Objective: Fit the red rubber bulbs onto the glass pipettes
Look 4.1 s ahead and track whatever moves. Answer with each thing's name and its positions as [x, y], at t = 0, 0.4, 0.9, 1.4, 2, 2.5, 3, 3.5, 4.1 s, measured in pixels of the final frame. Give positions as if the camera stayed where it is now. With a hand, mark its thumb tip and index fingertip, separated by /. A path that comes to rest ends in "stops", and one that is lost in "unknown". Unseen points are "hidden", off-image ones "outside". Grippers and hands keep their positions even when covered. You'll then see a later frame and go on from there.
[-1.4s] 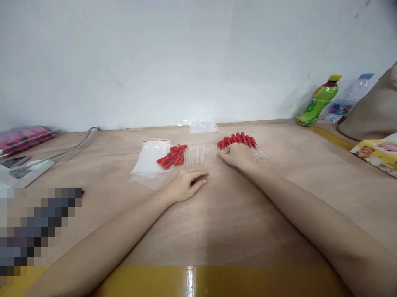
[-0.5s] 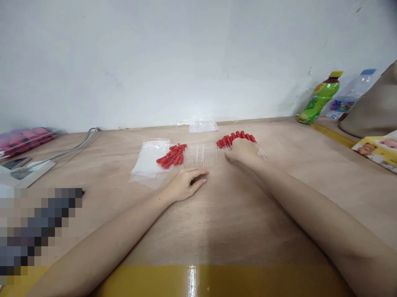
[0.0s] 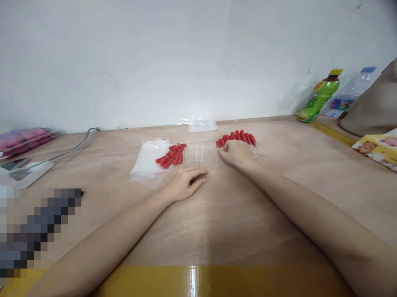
red rubber bulb: hidden hidden hidden hidden [201, 168] [202, 176] [202, 176] [201, 178] [201, 179]
clear glass pipette: hidden hidden [224, 167] [225, 166] [217, 169] [218, 175] [217, 174] [217, 176] [215, 177]
left hand: [205, 180]/[211, 173] [196, 169]/[197, 165] [178, 158]/[175, 159] [176, 156]/[174, 158] [201, 170]/[200, 170] [205, 178]/[207, 178] [208, 179]/[208, 177] stops
right hand: [222, 148]/[227, 152] [219, 156]/[222, 159] [228, 172]/[232, 169] [229, 166]/[230, 168] [224, 169]/[222, 171] [222, 174]/[217, 178] [223, 175]/[220, 176] [222, 176]/[220, 179] [217, 176]/[219, 183]

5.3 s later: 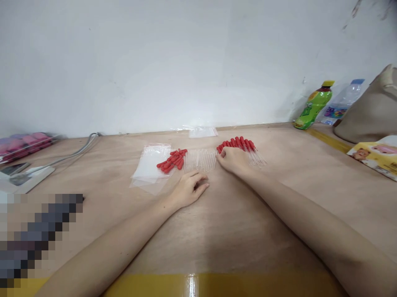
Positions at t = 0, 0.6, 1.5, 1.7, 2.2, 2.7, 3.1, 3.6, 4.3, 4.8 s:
clear glass pipette: hidden [219, 164] [225, 172] [222, 174] [219, 180] stops
left hand: [207, 184]/[209, 182] [181, 165]/[177, 167] [206, 181]/[207, 180] [204, 177]/[206, 177] [207, 182]/[209, 181] [208, 185]/[210, 185] [208, 185]/[210, 184] [208, 183]/[209, 180] [211, 186]/[210, 182] [211, 185]/[211, 181]
right hand: [218, 154]/[223, 158] [220, 165]/[224, 167] [228, 172]/[228, 174] [226, 174]/[225, 176] [222, 180]/[220, 183] [223, 180]/[221, 184] [222, 181]/[223, 187] [220, 180]/[222, 184] [220, 179]/[222, 185] [219, 180]/[224, 189]

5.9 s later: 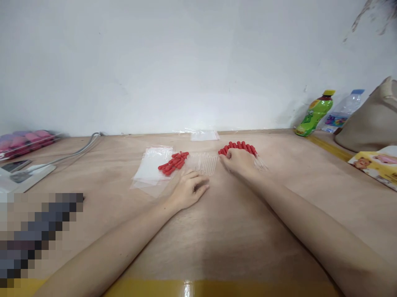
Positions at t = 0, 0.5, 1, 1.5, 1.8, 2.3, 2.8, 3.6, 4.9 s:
red rubber bulb: hidden hidden [169, 165] [207, 185] [206, 186] [206, 179] [208, 184] [207, 185] [208, 188]
clear glass pipette: hidden [216, 168] [228, 175] [229, 178] [225, 181] [223, 181] [222, 186] stops
left hand: [207, 185]/[210, 180] [176, 164]/[173, 162] [174, 163]/[172, 162] [202, 184]/[204, 178] [209, 188]/[210, 184] [208, 181]/[209, 181] [212, 187]/[213, 189] [214, 190]/[213, 187] [214, 191]/[215, 187]
right hand: [222, 155]/[228, 160] [217, 169]/[220, 171] [230, 182]/[227, 178] [232, 182]/[230, 175] [230, 184]/[231, 184] [228, 183]/[227, 184] [227, 185]/[225, 189] [226, 187]/[224, 187] [224, 189]/[224, 193]

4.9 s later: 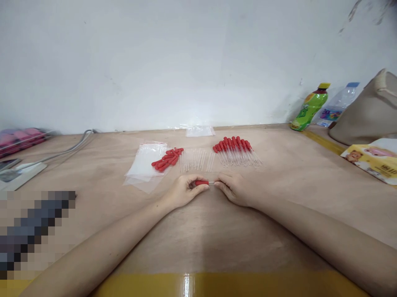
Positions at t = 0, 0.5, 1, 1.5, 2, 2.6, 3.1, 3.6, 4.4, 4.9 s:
red rubber bulb: [202, 183] [239, 142] hidden hidden hidden hidden hidden hidden hidden hidden
clear glass pipette: [215, 183] [249, 149] hidden hidden hidden hidden hidden hidden hidden hidden
red rubber bulb: hidden hidden hidden hidden hidden hidden hidden [168, 161] [199, 180] [200, 177]
clear glass pipette: hidden hidden hidden hidden hidden hidden [214, 163] [224, 170] [227, 173] [224, 177]
left hand: [207, 186]/[208, 182] [202, 182]/[205, 176] [203, 182]/[207, 178] [203, 182]/[206, 178] [203, 182]/[206, 178] [192, 171]/[192, 168] [172, 162]/[173, 159] [170, 163]/[170, 159] [198, 181]/[204, 181] [202, 180]/[203, 179]
right hand: [217, 184]/[218, 188] [250, 152]/[245, 148] [241, 149]/[238, 146] [232, 153]/[233, 148] [234, 154]/[235, 150] [212, 164]/[213, 159] [214, 168]/[215, 167] [231, 180]/[224, 178] [230, 175]/[228, 175] [228, 177]/[226, 179]

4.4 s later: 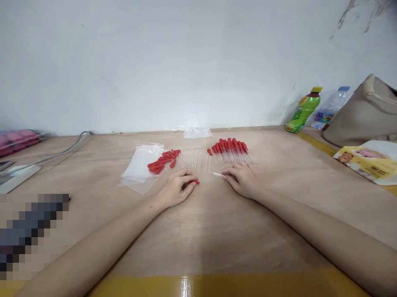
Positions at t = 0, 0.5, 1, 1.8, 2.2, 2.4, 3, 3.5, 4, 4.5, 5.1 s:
red rubber bulb: [195, 181] [196, 179] [197, 179] [198, 184] [197, 184] [198, 183] [200, 189] [198, 185] stops
clear glass pipette: [223, 175] [219, 178] [215, 181] [212, 183] [212, 185] [213, 183] [213, 188] [212, 185] stops
left hand: [195, 183]/[200, 182] [198, 181]/[199, 180] [200, 182]/[204, 181] [201, 186]/[203, 186] [202, 186]/[204, 187] [201, 186]/[203, 186] [202, 190]/[205, 191] [202, 188]/[204, 188] stops
right hand: [226, 176]/[224, 176] [223, 179]/[221, 181] [218, 183]/[217, 184] [214, 182]/[215, 187] [216, 184]/[217, 188] [215, 183]/[216, 188] [215, 185]/[219, 192] [214, 183]/[217, 189] [213, 183]/[218, 188] [213, 183]/[215, 186] [213, 184]/[217, 190]

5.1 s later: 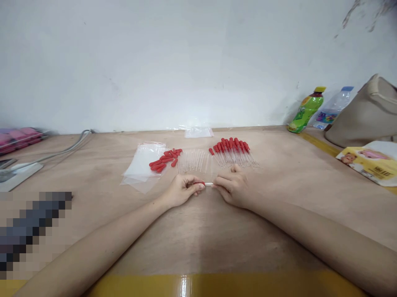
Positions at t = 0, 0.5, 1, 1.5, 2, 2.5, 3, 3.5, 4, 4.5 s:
red rubber bulb: [200, 183] [198, 181] [199, 185] [198, 182] [199, 184] [199, 180] [235, 143] hidden hidden hidden
clear glass pipette: [213, 184] [215, 180] [216, 185] [212, 181] [214, 185] [213, 181] [243, 150] hidden hidden hidden
clear glass pipette: hidden hidden hidden hidden hidden hidden hidden hidden [210, 164] [219, 170]
left hand: [204, 185]/[205, 187] [205, 187]/[204, 181] [205, 189]/[205, 185] [205, 186]/[204, 182] [206, 185]/[204, 184] [204, 180]/[201, 182] [205, 190]/[204, 174] [204, 188]/[205, 180] [181, 166]/[181, 165] [175, 162]/[171, 162]
right hand: [215, 184]/[219, 189] [220, 181]/[219, 182] [218, 184]/[219, 189] [214, 181]/[219, 190] [215, 186]/[222, 190] [215, 184]/[221, 188] [232, 147]/[234, 155] [227, 151]/[233, 159] [211, 169]/[217, 171] [221, 174]/[223, 175]

